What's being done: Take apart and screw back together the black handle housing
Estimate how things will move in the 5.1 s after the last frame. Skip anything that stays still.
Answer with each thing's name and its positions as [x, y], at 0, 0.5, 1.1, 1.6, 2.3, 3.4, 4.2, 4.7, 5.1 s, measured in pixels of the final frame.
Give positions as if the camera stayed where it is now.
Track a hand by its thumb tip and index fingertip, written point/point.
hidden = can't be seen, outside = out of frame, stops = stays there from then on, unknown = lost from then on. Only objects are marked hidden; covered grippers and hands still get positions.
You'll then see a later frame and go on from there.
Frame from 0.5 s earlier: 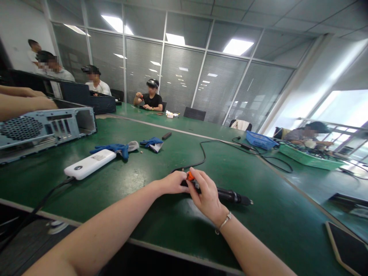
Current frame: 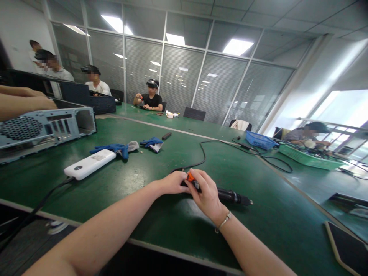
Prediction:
orange and black screwdriver: [191, 178] [193, 176] [193, 176] [190, 200] [195, 217] stops
black corded electric screwdriver body: [219, 193] [217, 193] [220, 194] [215, 193] [209, 192] [283, 186] [281, 188] [288, 193] [288, 193]
black handle housing cover: [199, 186] [198, 186] [200, 185] [206, 186] [206, 187] [278, 180] [282, 177] [253, 178] [214, 176]
left hand: [191, 191]/[189, 189] [191, 191]/[192, 189] [191, 192]/[191, 189] [191, 193]/[194, 189] [191, 195]/[196, 185] [187, 182]/[190, 179] [187, 182]/[190, 180] [187, 182]/[191, 180] [188, 181]/[191, 167]
right hand: [190, 183]/[189, 170] [191, 183]/[193, 166] [193, 181]/[192, 167] [191, 206]/[182, 190] [223, 199]/[219, 187] [284, 191]/[292, 198] [288, 187]/[294, 190] [263, 187]/[264, 188] [230, 186]/[227, 180]

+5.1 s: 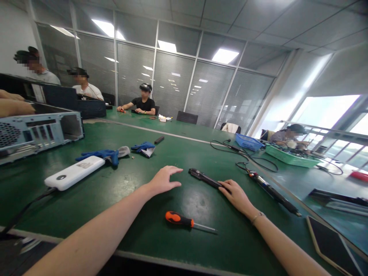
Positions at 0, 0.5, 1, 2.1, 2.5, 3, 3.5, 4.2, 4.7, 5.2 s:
black corded electric screwdriver body: [273, 192] [273, 192] hidden [202, 185] [198, 180] [193, 181] [191, 182] stops
black handle housing cover: [206, 179] [193, 197] [194, 199] [194, 194] [194, 183] [189, 178] stops
left hand: [180, 186]/[183, 171] [177, 202]/[182, 190] [178, 203]/[181, 192] [182, 199]/[186, 187] [181, 184]/[186, 174] [174, 182]/[180, 170] [172, 181]/[178, 169] [170, 183]/[177, 169] [171, 179]/[175, 166] [172, 182]/[177, 169]
right hand: [221, 188]/[219, 183] [230, 182]/[230, 176] unknown

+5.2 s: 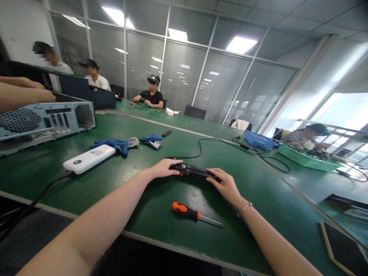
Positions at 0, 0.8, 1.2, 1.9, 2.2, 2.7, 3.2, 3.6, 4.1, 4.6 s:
orange and black screwdriver: [194, 214] [194, 214] [194, 214] [194, 214] [194, 214] [210, 164] [208, 175] [201, 176] [200, 173] [201, 173]
black corded electric screwdriver body: [198, 176] [198, 175] [199, 175] [203, 183] [204, 181] [204, 183] [203, 183] [206, 185] stops
black handle housing cover: [193, 171] [194, 170] [195, 172] [198, 179] stops
left hand: [178, 174]/[184, 162] [179, 175]/[185, 162] [180, 174]/[185, 164] [184, 184]/[187, 172] stops
right hand: [209, 178]/[206, 170] [208, 180]/[206, 172] [207, 180]/[206, 173] [212, 190]/[212, 182] [194, 201]/[194, 189] [208, 169]/[212, 154] [206, 179]/[212, 162] [202, 181]/[204, 164] stops

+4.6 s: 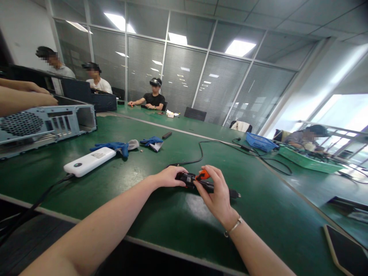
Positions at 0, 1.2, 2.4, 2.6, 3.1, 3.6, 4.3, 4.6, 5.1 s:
orange and black screwdriver: [202, 176] [204, 176] [206, 157] [211, 158] [209, 159] [207, 159] stops
right hand: [201, 182]/[205, 167] [202, 183]/[207, 166] [203, 160]/[210, 144] [205, 160]/[216, 146] [207, 160]/[216, 146] [205, 162]/[215, 145] stops

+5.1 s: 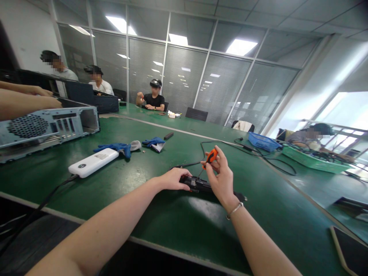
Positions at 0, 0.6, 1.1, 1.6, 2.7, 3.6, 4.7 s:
orange and black screwdriver: [208, 160] [207, 163] [197, 170] [187, 171] [186, 176] [185, 178] [193, 179]
black corded electric screwdriver body: [209, 190] [209, 190] [210, 189] [217, 192] [216, 192] [217, 192] [212, 190]
right hand: [207, 164]/[215, 147] [205, 165]/[213, 150] [193, 176]/[199, 163] [187, 176]/[185, 163] [184, 181]/[183, 166] [184, 181]/[181, 167] [193, 185]/[194, 164]

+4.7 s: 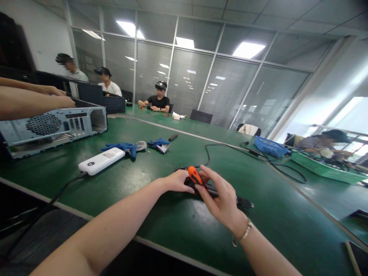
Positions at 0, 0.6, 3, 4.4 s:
orange and black screwdriver: [198, 181] [197, 215] [199, 204] [199, 204]
black corded electric screwdriver body: [215, 194] [216, 194] [291, 196] [291, 200]
black handle housing cover: [209, 189] [207, 188] [266, 186] [208, 193]
right hand: [198, 187]/[201, 167] [199, 217]/[192, 199] [276, 196]/[279, 202] [294, 203]/[296, 201]

